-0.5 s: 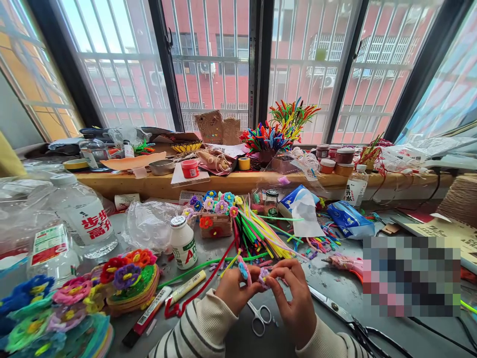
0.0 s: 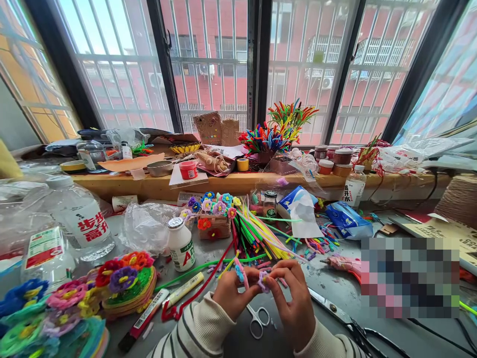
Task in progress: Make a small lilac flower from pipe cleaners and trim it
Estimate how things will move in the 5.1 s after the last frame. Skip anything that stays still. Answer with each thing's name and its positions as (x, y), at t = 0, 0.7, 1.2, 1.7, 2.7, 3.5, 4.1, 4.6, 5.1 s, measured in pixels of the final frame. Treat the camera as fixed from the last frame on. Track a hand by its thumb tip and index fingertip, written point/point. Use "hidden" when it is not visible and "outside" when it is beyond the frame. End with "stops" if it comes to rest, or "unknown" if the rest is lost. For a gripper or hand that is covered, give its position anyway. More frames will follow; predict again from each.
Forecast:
lilac pipe cleaner flower: (263, 279) (262, 280) (263, 279) (261, 283) (260, 283) (263, 279) (263, 281) (264, 280) (249, 259)
small yellow pipe cleaner piece: hidden hidden hidden hidden (266, 278) hidden hidden (267, 277) (266, 292)
left hand: (265, 289)/(265, 280) (266, 291)/(266, 284) (265, 288)/(266, 280) (266, 289)/(267, 277) (263, 289)/(265, 274) (266, 289)/(264, 281) (266, 287)/(264, 285) (265, 287)/(266, 286) (246, 265)/(243, 270)
right hand: (272, 278)/(269, 281) (272, 279)/(268, 282) (273, 277)/(270, 281) (272, 278)/(269, 281) (274, 278)/(272, 280) (274, 278)/(270, 280) (272, 280)/(270, 285) (276, 277)/(272, 282) (272, 289)/(271, 293)

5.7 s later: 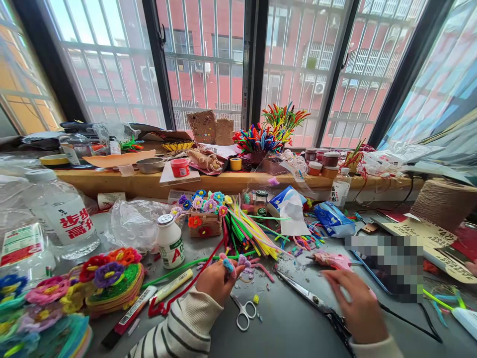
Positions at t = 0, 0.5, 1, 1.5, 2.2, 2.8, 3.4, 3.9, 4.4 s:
lilac pipe cleaner flower: (243, 262) (245, 263) (245, 263) (246, 272) (244, 276) (244, 276) hidden hidden hidden
glass coffee drink bottle: (260, 205) (260, 205) (260, 205) (260, 205) (260, 206) (255, 191) (240, 270) (244, 273) (239, 270)
black bottle lid: (261, 193) (261, 193) (261, 193) (261, 193) (261, 193) (260, 174) (246, 236) stops
left hand: (241, 269)/(237, 274) (242, 270)/(238, 272) (241, 270)/(237, 273) (238, 267)/(233, 273) (240, 267)/(244, 259) (240, 264)/(229, 240) (249, 282)/(241, 259) (253, 295)/(248, 270) (249, 282)/(240, 253)
right hand: (326, 282)/(323, 277) (357, 290)/(362, 283) (358, 288)/(358, 290) (361, 288)/(359, 288) (261, 192)/(262, 187) (251, 179)/(259, 169) (227, 241)/(250, 240) (241, 237)/(252, 244) (234, 238)/(253, 243)

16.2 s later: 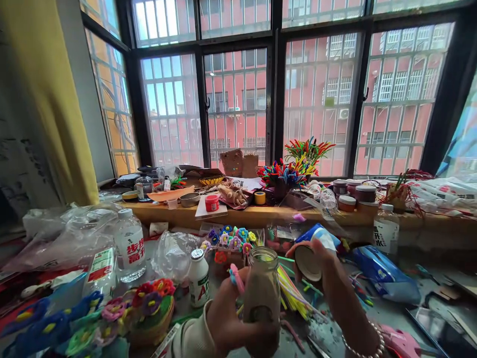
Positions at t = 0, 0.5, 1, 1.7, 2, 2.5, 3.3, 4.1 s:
glass coffee drink bottle: (262, 296) (261, 312) (263, 313) (262, 321) (265, 325) (259, 315) (257, 319) (247, 303)
black bottle lid: (308, 263) (276, 272) (272, 291) (270, 297) (273, 302) (265, 287) (261, 295) (250, 277)
left hand: (273, 332)/(269, 289) (266, 333)/(262, 299) (266, 331)/(259, 293) (265, 339)/(261, 301) (268, 352)/(267, 309) (265, 334)/(260, 298) (263, 329)/(261, 302) (259, 316)/(251, 292)
right hand: (312, 241)/(290, 257) (267, 283)/(263, 260) (277, 314)/(257, 288) (281, 317)/(257, 294) (281, 335)/(260, 296) (267, 308)/(252, 284) (262, 310)/(243, 299) (242, 299)/(242, 265)

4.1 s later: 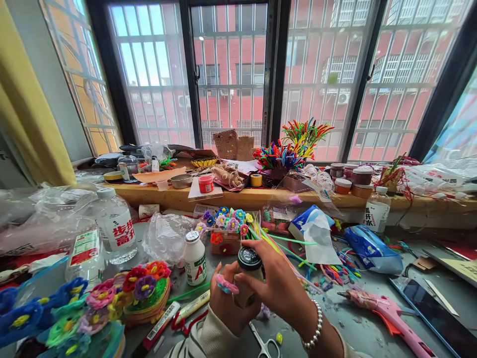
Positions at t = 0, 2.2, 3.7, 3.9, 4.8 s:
lilac pipe cleaner flower: hidden (264, 298) (279, 316) stops
glass coffee drink bottle: (247, 281) (284, 231) stops
black bottle lid: (250, 258) (286, 217) stops
left hand: (257, 292)/(249, 271) (248, 290)/(249, 293) (274, 317)/(277, 316) (272, 311)/(275, 313) (274, 315)/(274, 317)
right hand: (242, 278)/(241, 245) (349, 350)/(343, 350) (287, 319)/(286, 322) (290, 319)/(287, 320) (287, 322)/(284, 329)

